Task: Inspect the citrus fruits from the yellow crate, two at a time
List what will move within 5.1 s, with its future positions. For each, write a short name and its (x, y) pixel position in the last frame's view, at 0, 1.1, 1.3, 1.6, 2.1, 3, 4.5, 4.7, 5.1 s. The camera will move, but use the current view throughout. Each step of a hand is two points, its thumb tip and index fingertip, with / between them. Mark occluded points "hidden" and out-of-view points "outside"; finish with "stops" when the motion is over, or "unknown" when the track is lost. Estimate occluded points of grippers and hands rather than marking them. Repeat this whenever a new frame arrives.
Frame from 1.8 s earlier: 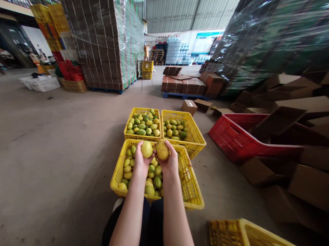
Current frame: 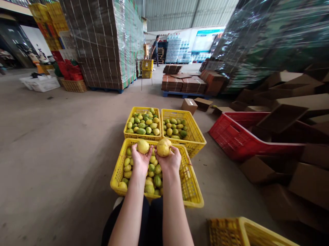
small pale yellow lemon: (143, 147) (144, 147) (144, 146) (144, 141) (145, 140) (139, 148) (146, 126) (145, 127) hidden
bumpy golden lemon: (163, 148) (161, 146) (163, 147) (166, 143) (166, 142) (164, 148) hidden (188, 179) (180, 164)
left hand: (138, 143)/(144, 141) (139, 143)/(144, 142) (139, 142)/(145, 141) (149, 140)/(139, 135) (155, 142)/(143, 135) (133, 141)/(134, 136) (149, 125)/(148, 123) (146, 129)/(144, 125) (114, 167)/(118, 163)
right hand: (169, 144)/(165, 143) (164, 143)/(163, 141) (167, 140)/(165, 141) (160, 143)/(171, 140) (157, 144)/(171, 137) (173, 141)/(169, 134) unknown

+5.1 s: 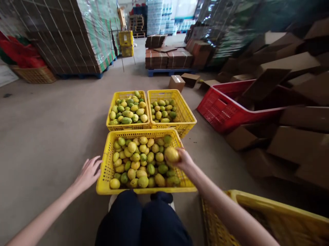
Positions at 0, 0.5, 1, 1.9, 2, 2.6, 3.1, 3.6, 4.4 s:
bumpy golden lemon: (172, 155) (166, 112) stops
green lemon with pale patch: hidden hidden hidden (157, 124) (157, 122) (165, 144) (165, 142) (157, 144) (151, 152)
left hand: (100, 168)/(103, 162) (104, 174)/(106, 166) (115, 171)/(117, 165) (115, 171)/(117, 169) (115, 171)/(116, 169) (122, 162)/(123, 159) (132, 155)/(127, 147) unknown
right hand: (175, 145)/(174, 145) (173, 163)/(171, 161) (163, 166)/(162, 157) (154, 129)/(157, 121) (157, 125)/(159, 118) (169, 131)/(165, 133) (170, 127)/(165, 131) (163, 130)/(161, 134) (158, 138)/(151, 140)

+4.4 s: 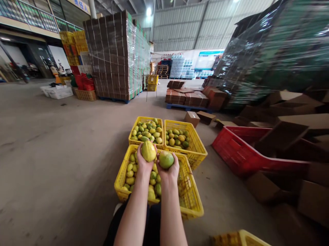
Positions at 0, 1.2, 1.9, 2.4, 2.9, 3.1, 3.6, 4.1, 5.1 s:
green lemon with pale patch: (166, 160) (168, 152) (168, 154) (169, 155) (168, 157) (167, 155) (169, 154) (169, 155) (170, 159)
large yellow-green lemon: (148, 151) (149, 150) (149, 148) (151, 149) (151, 150) (150, 151) (150, 149) (149, 150) (154, 156)
left hand: (143, 142)/(148, 140) (142, 141)/(148, 140) (142, 141)/(146, 139) (146, 140)/(151, 139) (145, 142)/(150, 140) (145, 144)/(148, 141) (145, 144)/(150, 142) (142, 141)/(147, 142) (149, 142)/(155, 146)
right hand: (172, 151)/(167, 152) (176, 147)/(170, 147) (173, 149)/(170, 149) (173, 146)/(170, 149) (174, 147)/(168, 149) (174, 147)/(169, 149) (175, 149)/(171, 150) (173, 148)/(171, 149) (179, 152)/(171, 150)

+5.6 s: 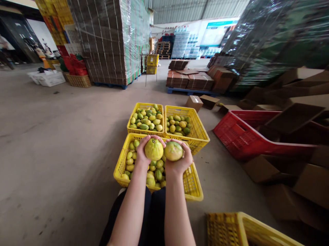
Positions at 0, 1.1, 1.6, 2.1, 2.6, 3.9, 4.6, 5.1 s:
green lemon with pale patch: (173, 151) (168, 147) (169, 148) (166, 149) (168, 148) (167, 146) stops
large yellow-green lemon: (154, 150) (149, 142) (148, 141) (146, 139) (147, 141) (150, 140) stops
left hand: (149, 134)/(155, 140) (143, 134)/(148, 130) (141, 133)/(145, 132) (141, 136)/(146, 130) (138, 133)/(145, 130) (143, 135)/(150, 133) (142, 132)/(150, 131) (142, 132)/(150, 131)
right hand: (183, 144)/(174, 141) (174, 138)/(173, 141) (177, 139)/(169, 140) (172, 139)/(170, 142) (176, 143)/(171, 142) (172, 142)/(170, 141) stops

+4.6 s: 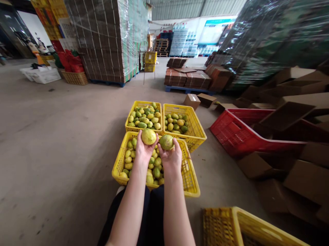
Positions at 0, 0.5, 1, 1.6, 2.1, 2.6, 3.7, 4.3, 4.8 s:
green lemon with pale patch: (166, 142) (166, 142) (167, 144) (173, 142) (155, 138) (140, 134) (147, 143) stops
large yellow-green lemon: (149, 137) (148, 136) (148, 139) (152, 145) (155, 144) (159, 142) (164, 150) stops
left hand: (141, 130)/(148, 129) (140, 130)/(148, 129) (140, 129)/(147, 126) (148, 131)/(152, 126) (150, 133)/(156, 128) (131, 129)/(137, 126) (141, 132)/(150, 135) (141, 131)/(149, 134) (140, 130)/(149, 133)
right hand: (172, 138)/(169, 138) (172, 138)/(169, 138) (176, 136)/(170, 135) (184, 139)/(181, 136) (156, 138)/(159, 130) (149, 141)/(158, 131) (174, 141)/(161, 142) stops

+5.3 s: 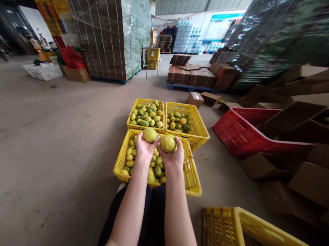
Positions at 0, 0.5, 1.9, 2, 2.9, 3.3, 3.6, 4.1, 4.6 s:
green lemon with pale patch: (150, 135) (150, 134) (162, 131) (161, 131) (145, 137) (146, 139) (144, 139) (142, 153) (138, 111)
large yellow-green lemon: (168, 143) (168, 144) (178, 140) (178, 140) (169, 144) (167, 143) (166, 144) (181, 148) (193, 157)
left hand: (143, 131)/(149, 129) (143, 129)/(150, 129) (172, 140)/(159, 124) (171, 140)/(158, 124) (136, 128)/(144, 126) (139, 132)/(142, 131) (138, 133)/(142, 132) (142, 145)/(141, 147) (144, 112)/(140, 111)
right hand: (175, 136)/(169, 137) (176, 136)/(170, 138) (169, 139)/(182, 133) (168, 138)/(183, 133) (178, 137)/(168, 133) (176, 138)/(171, 133) (174, 139)/(170, 133) (187, 145)/(185, 139) (196, 152)/(193, 145)

